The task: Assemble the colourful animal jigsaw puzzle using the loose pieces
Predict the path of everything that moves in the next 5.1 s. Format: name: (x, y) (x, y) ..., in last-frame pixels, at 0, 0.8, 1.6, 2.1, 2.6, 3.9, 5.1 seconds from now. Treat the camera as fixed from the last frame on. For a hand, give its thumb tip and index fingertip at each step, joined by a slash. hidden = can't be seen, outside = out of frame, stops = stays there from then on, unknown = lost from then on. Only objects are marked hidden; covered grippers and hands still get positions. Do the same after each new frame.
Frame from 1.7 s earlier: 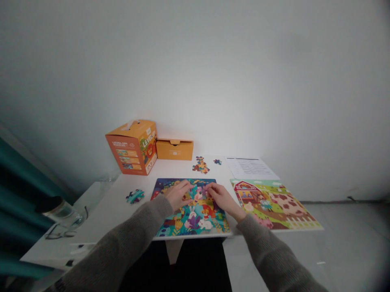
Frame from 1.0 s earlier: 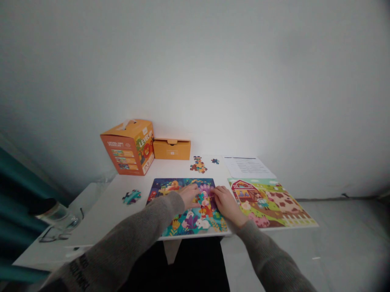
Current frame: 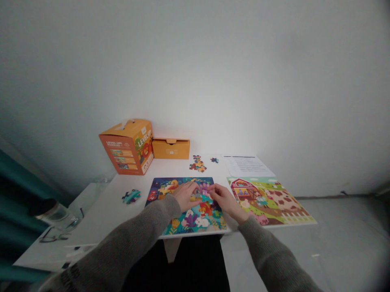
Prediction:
left hand: (202, 202)/(200, 192) (202, 206)/(199, 195) (202, 203)/(199, 194) (202, 204)/(200, 195) (203, 201)/(201, 195) (195, 192)/(195, 193) (202, 204)/(204, 196)
right hand: (209, 191)/(208, 193) (214, 199)/(209, 198) (215, 200)/(209, 198) (215, 201)/(209, 198) (214, 202)/(207, 198) (213, 199)/(206, 195) (206, 208)/(202, 192)

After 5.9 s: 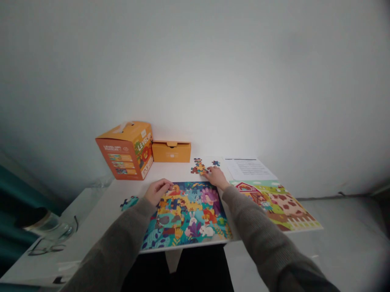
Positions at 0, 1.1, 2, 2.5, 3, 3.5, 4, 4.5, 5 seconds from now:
light teal jigsaw piece: hidden (202, 169) (199, 180) (194, 196) (207, 210) (211, 215) stops
orange multicoloured jigsaw piece: (204, 172) hidden (215, 171) stops
left hand: (171, 184)/(173, 187) (173, 187)/(174, 189) (173, 187)/(174, 189) (192, 205)/(193, 187) (208, 220)/(207, 205) (213, 224)/(210, 211) (214, 225)/(210, 215) (212, 220)/(210, 212) (204, 220)/(204, 212)
right hand: (205, 174)/(207, 170) (201, 170)/(202, 170) (204, 185)/(206, 185) (199, 202)/(198, 205) (221, 203)/(216, 203) (220, 211)/(215, 212) (221, 210)/(216, 211) (221, 210)/(216, 210) (216, 222)/(211, 208)

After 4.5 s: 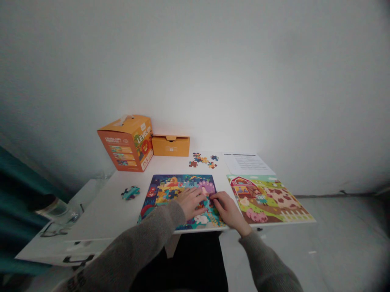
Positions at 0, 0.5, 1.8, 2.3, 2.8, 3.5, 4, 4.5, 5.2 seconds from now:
light teal jigsaw piece: (206, 204) (204, 203) (205, 203) (203, 202) (201, 201) (188, 184) (188, 188) (191, 193) (193, 195)
left hand: (206, 209)/(205, 201) (198, 208)/(200, 201) (194, 199)/(197, 199) (194, 199)/(196, 200) (198, 209)/(201, 194) (187, 186)/(184, 178) (189, 187)/(184, 185) (190, 189)/(185, 188) (193, 194)/(189, 191)
right hand: (215, 200)/(210, 200) (210, 211)/(206, 198) (212, 200)/(214, 204) (209, 202)/(211, 206) (207, 200)/(209, 203) (224, 192)/(220, 190) (222, 196)/(218, 195) stops

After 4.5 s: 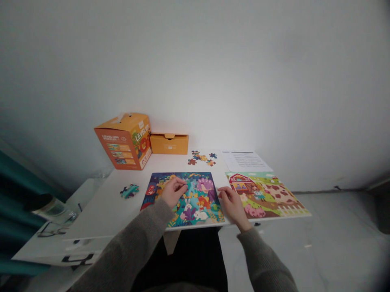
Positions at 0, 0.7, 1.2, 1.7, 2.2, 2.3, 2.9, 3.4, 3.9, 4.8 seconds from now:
light teal jigsaw piece: (191, 190) (193, 191) (193, 191) (191, 187) (171, 172) (170, 173) (170, 173) (170, 173) (170, 173) (177, 169)
left hand: (189, 186)/(185, 185) (192, 190)/(188, 188) (191, 189)/(187, 188) (190, 187)/(190, 183) (174, 169)/(169, 169) (174, 169)/(168, 169) (167, 169)/(167, 169) (164, 164)/(163, 164) (165, 167)/(165, 167) (175, 175)/(176, 170)
right hand: (222, 191)/(218, 192) (222, 192)/(218, 192) (223, 192)/(218, 192) (223, 192)/(219, 192) (222, 191)/(218, 193) (221, 191)/(218, 193) (220, 191)/(216, 193) (214, 166)/(214, 165) (204, 161)/(202, 157) (185, 169)/(184, 171)

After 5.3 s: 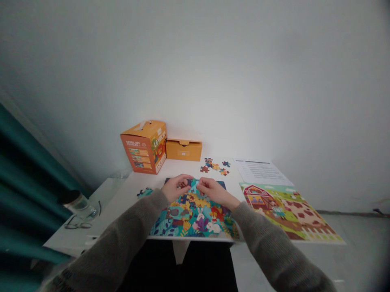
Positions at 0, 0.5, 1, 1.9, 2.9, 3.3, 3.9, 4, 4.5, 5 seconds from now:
light teal jigsaw piece: (194, 185) (192, 188) (205, 189) (208, 186) (197, 180) (198, 182) (199, 184) (199, 185) (202, 193) (199, 193)
left hand: (191, 187)/(193, 178) (191, 190)/(189, 186) (205, 187)/(206, 187) (206, 185)/(208, 184) (198, 178)/(196, 173) (200, 182)/(196, 178) (198, 184)/(193, 182) (198, 186)/(194, 183) (201, 191)/(202, 187) (198, 192)/(195, 187)
right hand: (197, 186)/(201, 192) (225, 184)/(221, 183) (224, 187)/(220, 188) (224, 186)/(220, 188) (224, 187)/(220, 188) (224, 186)/(220, 188) (223, 187)/(220, 188) (224, 186)/(220, 187) (205, 194)/(208, 199) (205, 192)/(205, 195)

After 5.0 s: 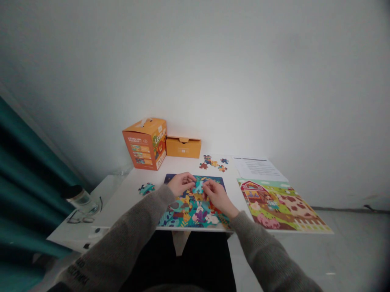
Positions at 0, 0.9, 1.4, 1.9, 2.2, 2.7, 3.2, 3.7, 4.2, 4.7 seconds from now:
light teal jigsaw piece: (199, 187) (188, 190) (187, 189) (192, 188) (194, 187) (200, 189) (198, 192) (198, 190) hidden hidden
left hand: (197, 185)/(195, 181) (166, 185)/(167, 186) (162, 185)/(164, 186) (162, 184)/(163, 186) (162, 185)/(164, 186) (162, 184)/(164, 186) (174, 194)/(178, 188) (177, 198)/(185, 189) (187, 183)/(182, 188) (192, 184)/(187, 182)
right hand: (204, 186)/(204, 188) (190, 195)/(190, 190) (190, 194)/(188, 185) (196, 192)/(193, 184) (197, 192)/(195, 182) (205, 194)/(204, 187) (201, 198)/(200, 189) (203, 198)/(201, 186) (214, 192)/(215, 180) (209, 197)/(207, 183)

